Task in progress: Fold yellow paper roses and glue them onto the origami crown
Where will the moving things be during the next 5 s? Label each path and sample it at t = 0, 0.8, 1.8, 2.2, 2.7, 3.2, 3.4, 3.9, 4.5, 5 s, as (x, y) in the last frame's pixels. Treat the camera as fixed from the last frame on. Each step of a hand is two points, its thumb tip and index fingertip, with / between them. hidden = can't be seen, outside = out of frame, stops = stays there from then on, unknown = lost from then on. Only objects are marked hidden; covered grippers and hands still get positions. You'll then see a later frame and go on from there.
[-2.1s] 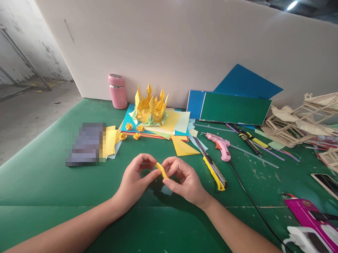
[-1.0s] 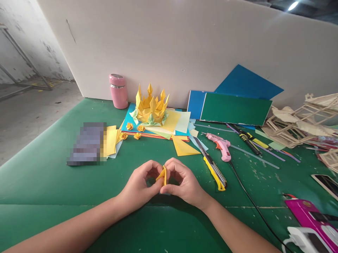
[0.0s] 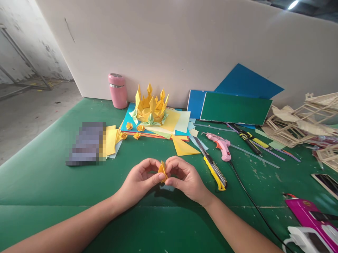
folded yellow paper piece: (162, 170) (163, 167) (160, 172) (160, 178) (161, 169) (162, 168) (161, 167) (158, 166) (159, 165) (159, 168)
left hand: (168, 173)/(161, 170) (163, 169)/(158, 172) (162, 171)/(162, 173) (164, 170)/(158, 175) (163, 169)/(155, 165) (160, 167)/(164, 165) (162, 167)/(164, 163) (163, 167)/(161, 160) (161, 163)/(159, 161) (163, 166)/(160, 165)
right hand: (165, 182)/(167, 177) (166, 173)/(165, 174) (161, 175)/(170, 179) (159, 176)/(170, 182) (166, 168)/(169, 175) (165, 168)/(167, 166) (166, 169)/(166, 170) (165, 173)/(161, 172) (166, 172)/(163, 171) (163, 176)/(161, 173)

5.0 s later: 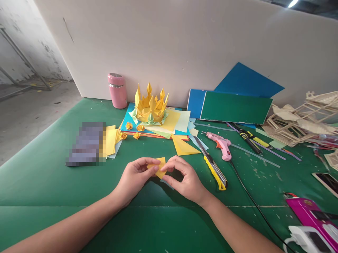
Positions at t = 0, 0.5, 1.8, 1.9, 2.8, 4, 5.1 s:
left hand: (163, 166)/(160, 164) (160, 167)/(163, 167) (162, 172)/(168, 169) (162, 173)/(168, 169) (167, 173)/(165, 167) (164, 168)/(156, 158) (166, 169)/(159, 169)
right hand: (163, 176)/(161, 173) (164, 172)/(164, 177) (165, 169)/(168, 175) (165, 170)/(168, 176) (164, 172)/(171, 172) (163, 172)/(171, 167) (169, 168)/(167, 172)

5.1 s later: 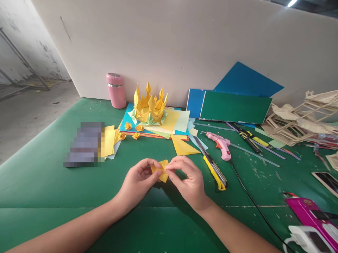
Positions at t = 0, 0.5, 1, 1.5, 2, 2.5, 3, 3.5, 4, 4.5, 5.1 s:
left hand: (165, 170)/(158, 170) (163, 170)/(161, 167) (163, 171)/(164, 168) (164, 172)/(150, 164) (163, 175)/(152, 167) (164, 177)/(151, 167) (164, 171)/(148, 164) (163, 168)/(149, 161) (163, 172)/(151, 166) (161, 172)/(147, 167) (168, 171)/(168, 176)
right hand: (169, 169)/(167, 172) (166, 171)/(162, 175) (165, 172)/(161, 175) (164, 171)/(170, 170) (165, 172)/(165, 177) (164, 173)/(163, 177) (167, 174)/(159, 176) (169, 176)/(159, 173) (164, 171)/(167, 175) (164, 173)/(166, 178) (171, 171)/(165, 174)

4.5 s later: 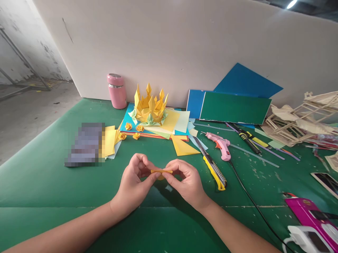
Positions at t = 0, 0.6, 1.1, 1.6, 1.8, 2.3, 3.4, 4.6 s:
folded yellow paper piece: (162, 173) (162, 168) (158, 165) (161, 166) (161, 167) (161, 167) (163, 172) (161, 173)
left hand: (161, 172)/(147, 167) (168, 171)/(168, 176) (163, 164)/(167, 169) (167, 168)/(170, 171) (168, 169)/(171, 173) (169, 173)/(168, 173) (167, 172)/(160, 175) (166, 169)/(162, 172)
right hand: (164, 173)/(166, 177) (171, 171)/(165, 174) (165, 172)/(160, 173) (167, 170)/(170, 176) (168, 170)/(172, 176) (166, 171)/(172, 173) (166, 171)/(166, 167) (168, 172)/(163, 175)

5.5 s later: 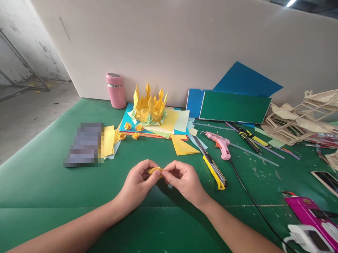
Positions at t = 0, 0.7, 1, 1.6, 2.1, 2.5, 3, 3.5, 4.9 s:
folded yellow paper piece: (157, 171) (160, 178) (159, 174) (159, 174) (159, 173) (163, 176) (164, 182) stops
left hand: (163, 170)/(157, 175) (167, 177)/(160, 182) (165, 171)/(159, 177) (165, 170)/(163, 172) (164, 171)/(161, 173) (159, 171)/(159, 173) (163, 175)/(163, 179) (161, 176)/(161, 181) (163, 178)/(159, 183)
right hand: (162, 173)/(164, 176) (164, 169)/(166, 178) (164, 170)/(162, 173) (168, 171)/(162, 174) (164, 171)/(165, 171) (168, 167)/(165, 176) (163, 179)/(165, 177) (164, 180)/(165, 179) (168, 177)/(172, 181)

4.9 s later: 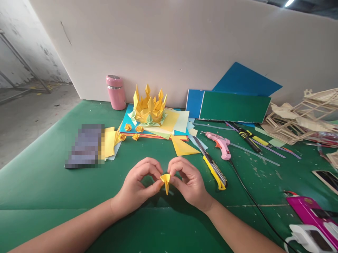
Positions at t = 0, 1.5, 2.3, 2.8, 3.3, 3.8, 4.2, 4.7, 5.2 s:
folded yellow paper piece: (166, 181) (164, 178) (164, 178) (163, 179) (163, 176) (159, 166) (161, 169) (160, 171) (160, 167)
left hand: (164, 179)/(160, 183) (167, 175)/(161, 176) (164, 177)/(162, 178) (166, 178)/(162, 179) (165, 173)/(164, 176) (159, 165)/(157, 166) (160, 169)/(160, 170) (161, 169)/(162, 169) (152, 166)/(161, 164)
right hand: (168, 177)/(172, 182) (164, 178)/(167, 177) (161, 181)/(167, 177) (160, 179)/(170, 177) (160, 181)/(171, 177) (165, 167)/(166, 170) (162, 171)/(169, 173) (170, 173)/(161, 176) (165, 165)/(165, 172)

